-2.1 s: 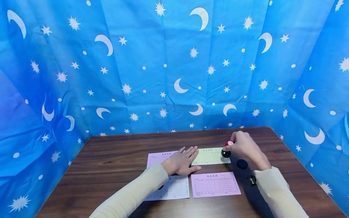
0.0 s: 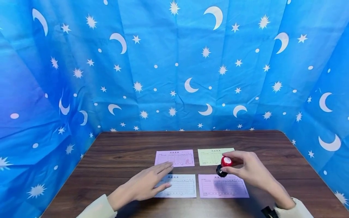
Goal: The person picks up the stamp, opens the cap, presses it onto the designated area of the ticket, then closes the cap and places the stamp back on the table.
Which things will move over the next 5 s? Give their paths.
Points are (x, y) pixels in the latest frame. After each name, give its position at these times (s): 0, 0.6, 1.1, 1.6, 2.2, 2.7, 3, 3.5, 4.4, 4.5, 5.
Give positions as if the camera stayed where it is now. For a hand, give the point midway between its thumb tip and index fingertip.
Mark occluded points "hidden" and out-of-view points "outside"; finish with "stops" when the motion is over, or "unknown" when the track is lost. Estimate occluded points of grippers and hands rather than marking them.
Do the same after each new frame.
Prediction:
red and black stamp: (224, 167) (208, 170) (200, 176) (191, 179) (189, 185) stops
left hand: (165, 173) (156, 184) (154, 185) (155, 187) unknown
right hand: (214, 161) (197, 166) (188, 172) (180, 176) (179, 182) (179, 183) (178, 184) (179, 184) stops

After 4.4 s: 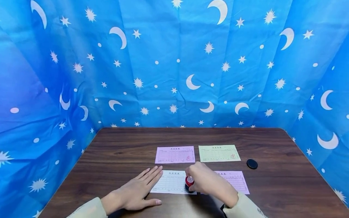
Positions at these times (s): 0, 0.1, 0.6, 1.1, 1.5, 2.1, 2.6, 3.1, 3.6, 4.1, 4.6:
red and black stamp: (190, 184) (190, 184) (190, 184) (195, 182) (210, 178) (232, 177) (239, 181) (244, 183) stops
right hand: (181, 183) (181, 183) (182, 182) (185, 180) (200, 178) (220, 176) (227, 179) (231, 181) stops

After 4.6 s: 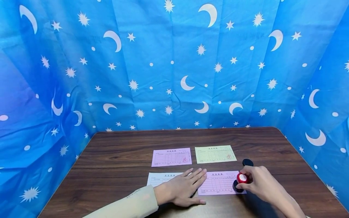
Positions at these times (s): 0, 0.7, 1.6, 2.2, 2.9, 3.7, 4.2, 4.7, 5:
red and black stamp: (240, 182) (240, 182) (240, 182) (239, 183) (238, 183) (269, 171) (297, 175) (305, 179) (307, 181)
right hand: (229, 180) (228, 180) (228, 180) (228, 181) (229, 180) (260, 169) (288, 171) (295, 174) (297, 174)

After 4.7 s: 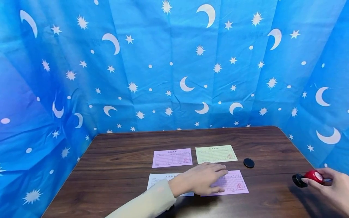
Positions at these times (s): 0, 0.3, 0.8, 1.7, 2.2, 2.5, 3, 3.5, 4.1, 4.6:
red and black stamp: (308, 179) (309, 180) (305, 180) (296, 179) (298, 183) (295, 182) (292, 181) (282, 178) (261, 177) (241, 171)
round black stamp cap: (249, 163) (249, 163) (249, 163) (250, 163) (251, 164) (251, 165) (250, 162) (240, 158) (222, 155) (214, 156)
left hand: (218, 178) (225, 173) (234, 167) (243, 161) (244, 165) (243, 167) (244, 162) (236, 157) (217, 153) (209, 154)
right hand: (297, 173) (299, 174) (296, 173) (288, 175) (288, 178) (286, 177) (282, 177) (272, 174) (252, 175) (233, 170)

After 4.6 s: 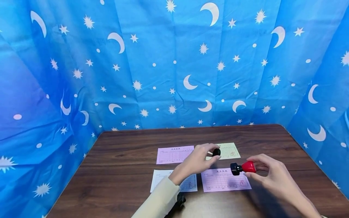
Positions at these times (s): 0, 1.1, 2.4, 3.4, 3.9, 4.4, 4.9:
red and black stamp: (243, 168) (222, 165) (218, 166) (217, 167) (216, 162) (224, 157) (236, 151)
round black stamp cap: (216, 153) (204, 159) (206, 164) (206, 165) (205, 162) (214, 161) (228, 156)
left hand: (212, 151) (198, 157) (199, 164) (199, 165) (198, 162) (194, 159) (180, 156)
right hand: (236, 167) (217, 166) (212, 167) (211, 167) (213, 160) (219, 153) (228, 147)

